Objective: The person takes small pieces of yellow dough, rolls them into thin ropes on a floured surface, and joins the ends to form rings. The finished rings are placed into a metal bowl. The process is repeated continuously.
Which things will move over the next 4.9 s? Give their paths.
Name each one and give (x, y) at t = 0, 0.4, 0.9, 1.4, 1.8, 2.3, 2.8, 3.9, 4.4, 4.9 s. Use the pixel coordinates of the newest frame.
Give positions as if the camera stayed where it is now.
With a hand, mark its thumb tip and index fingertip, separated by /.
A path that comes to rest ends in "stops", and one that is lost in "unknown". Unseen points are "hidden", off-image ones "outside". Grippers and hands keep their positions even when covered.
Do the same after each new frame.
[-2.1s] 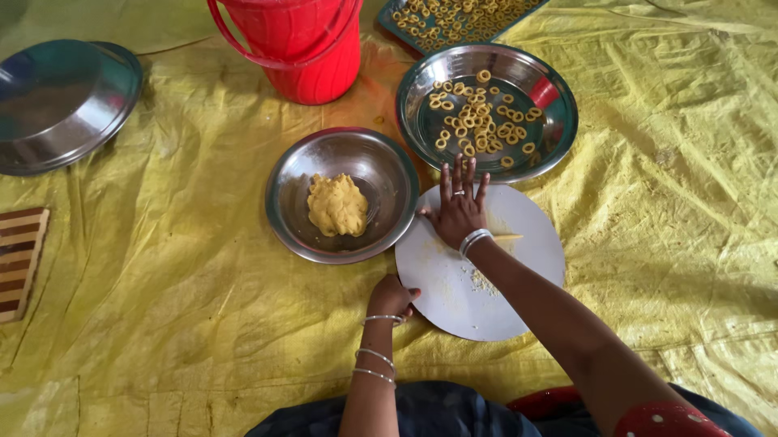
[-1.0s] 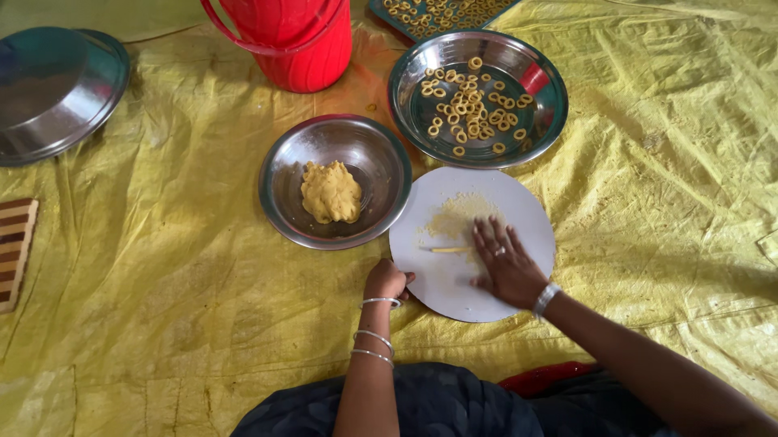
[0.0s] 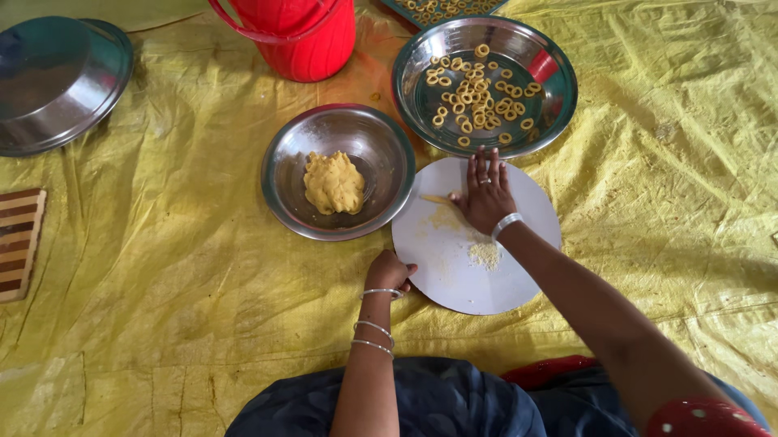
thin yellow dough rope: (447, 202) (460, 254) (464, 208) (461, 247) (472, 244) (477, 240) (450, 210) (403, 196) (398, 198) (404, 196)
left hand: (418, 266)/(410, 273) (417, 265)/(409, 270) (416, 266)/(404, 272) (416, 267)/(406, 273) (397, 253)/(397, 257) (446, 240)/(442, 241) (455, 215)/(449, 205) (402, 198)/(391, 184) (398, 199)/(387, 187) (405, 201)/(394, 189)
right hand: (451, 192)/(476, 154) (455, 296)/(469, 244) (461, 188)/(483, 148) (462, 223)/(469, 186) (515, 215)/(539, 183) (480, 332)/(499, 283) (478, 288)/(510, 241) (426, 305)/(411, 260) (408, 261)/(411, 215) (492, 242)/(513, 208)

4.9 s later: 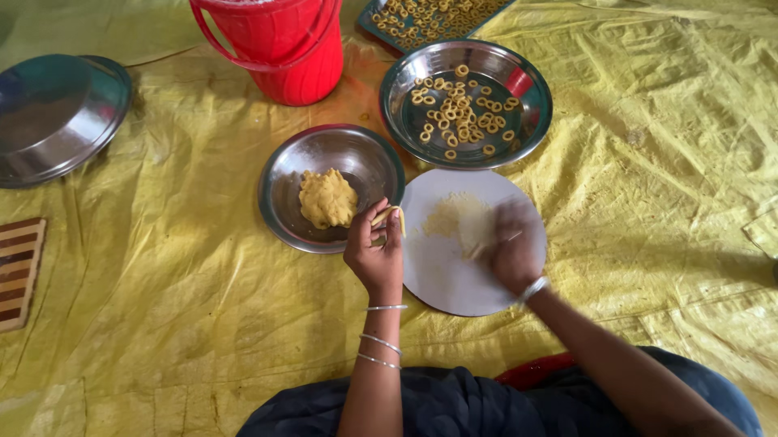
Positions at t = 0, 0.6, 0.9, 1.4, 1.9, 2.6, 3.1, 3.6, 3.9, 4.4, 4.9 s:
thin yellow dough rope: (394, 209) (406, 215) (405, 223) (407, 221) (407, 219) (406, 223) (446, 219) (457, 246) (444, 233) stops
left hand: (395, 212)/(384, 201) (415, 216)/(406, 206) (419, 219)/(412, 209) (421, 219)/(412, 207) (419, 218)/(410, 207) (414, 223)/(406, 212) (436, 225)/(429, 212) (423, 252)/(425, 238) (413, 246)/(411, 235) (414, 250)/(407, 232) (431, 255)/(423, 233)
right hand: (479, 250)/(497, 217) (480, 259)/(475, 251) (470, 261)/(469, 250) (467, 262)/(467, 246) (424, 322)/(420, 275) (438, 307)/(437, 261) (477, 250)/(481, 210) (490, 244)/(493, 228) (446, 267)/(463, 221) (445, 262)/(466, 216) (455, 259)/(474, 215)

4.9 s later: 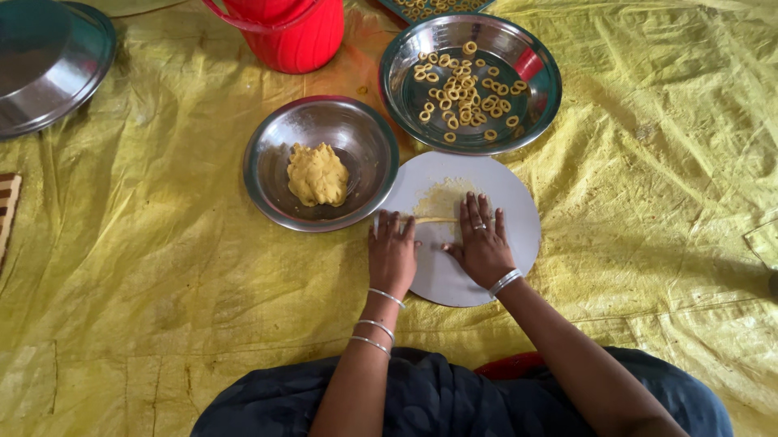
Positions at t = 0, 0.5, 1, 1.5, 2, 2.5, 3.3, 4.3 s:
thin yellow dough rope: (438, 220) (444, 229) (437, 251) (438, 207) (468, 232) (454, 237) (455, 235) (453, 221)
left hand: (419, 241)/(412, 218) (409, 261)/(384, 242) (410, 279)/(374, 235) (406, 273)/(375, 235) (373, 264)/(373, 259) (412, 250)/(409, 244) (418, 238)/(420, 230) (446, 255)/(426, 212)
right hand: (443, 246)/(466, 202) (449, 194)/(477, 154) (440, 225)/(475, 182) (443, 192)/(464, 152) (407, 263)/(423, 206) (472, 236)/(487, 194) (497, 242)/(498, 238) (452, 254)/(478, 209)

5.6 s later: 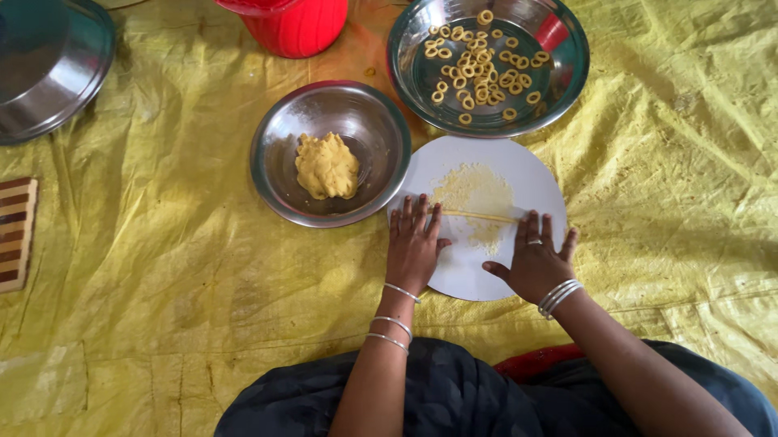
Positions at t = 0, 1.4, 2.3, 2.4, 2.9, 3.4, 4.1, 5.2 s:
thin yellow dough rope: (477, 216) (462, 217) (472, 226) (471, 223) (462, 226) (461, 214) (449, 217) (450, 210)
left hand: (450, 241)/(437, 204) (448, 241)/(436, 204) (432, 233)/(431, 228) (430, 229)/(429, 231) (478, 241)/(476, 253) (464, 227)/(457, 215) (449, 212)/(452, 217) (459, 228)/(464, 228)
right hand: (484, 264)/(520, 217) (453, 264)/(486, 214) (521, 224)/(521, 212) (509, 232)/(508, 222) (509, 235)/(512, 230) (497, 244)/(497, 230) (479, 234)/(467, 232) (478, 237)/(477, 234)

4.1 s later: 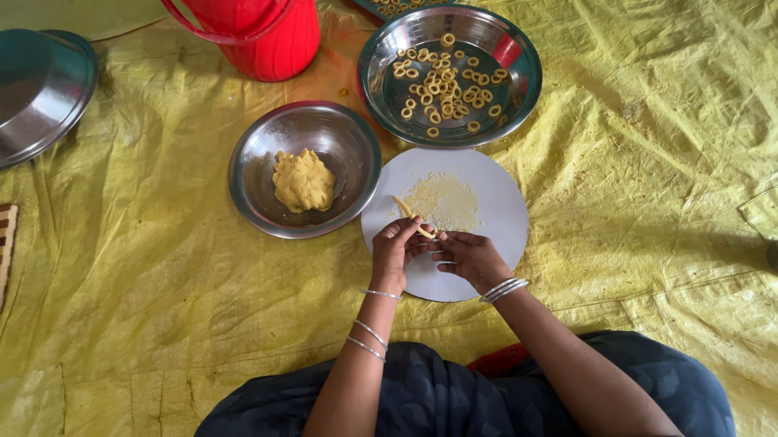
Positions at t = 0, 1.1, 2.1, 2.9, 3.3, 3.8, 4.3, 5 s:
thin yellow dough rope: (418, 223) (418, 217) (416, 228) (423, 233) (417, 227) (426, 238) (427, 226) (425, 222)
small yellow dough ring: hidden (437, 246) (435, 260) (435, 251) (429, 263) (431, 194) (434, 131) (434, 131)
left hand: (417, 219)/(421, 224) (428, 233)/(434, 233) (434, 252)/(418, 229) (430, 246)/(430, 232) (437, 255)/(435, 244) (434, 130)/(432, 151) (421, 228)/(429, 229) (415, 220)/(404, 208)
right hand: (448, 238)/(438, 238) (444, 241)/(443, 238) (447, 248)/(433, 245) (456, 240)/(448, 232) (452, 240)/(448, 234) (451, 244)/(446, 234) (450, 233)/(448, 219) (465, 220)/(461, 209)

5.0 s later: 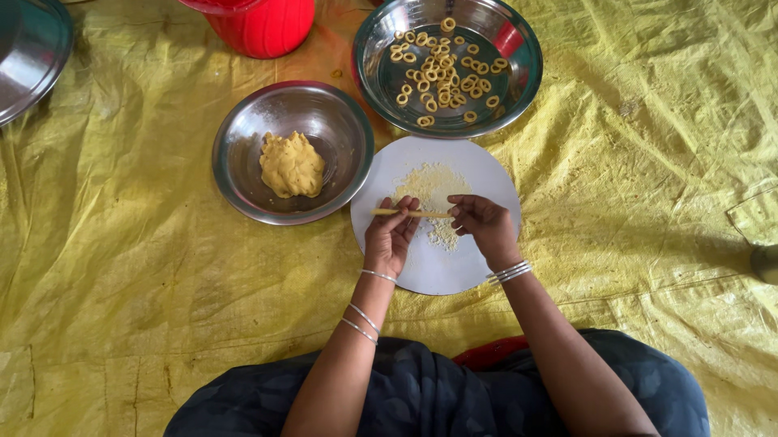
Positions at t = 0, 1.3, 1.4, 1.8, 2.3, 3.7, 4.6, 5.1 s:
thin yellow dough rope: (415, 214) (439, 221) (437, 220) (435, 221) hidden (441, 200) (440, 228) (416, 212)
left hand: (405, 211)/(394, 198) (398, 228)/(410, 222) (398, 229)/(409, 223) (391, 227)/(400, 222) (362, 229)/(354, 221) (366, 244)/(364, 233) (364, 242)/(364, 229) (360, 241)/(362, 233)
right hand: (456, 213)/(452, 201) (495, 209)/(476, 210) (493, 213)/(470, 213) (484, 205)/(483, 188) (393, 184)/(415, 136) (373, 225)/(388, 179) (382, 288)/(399, 235) (395, 157)/(421, 114)

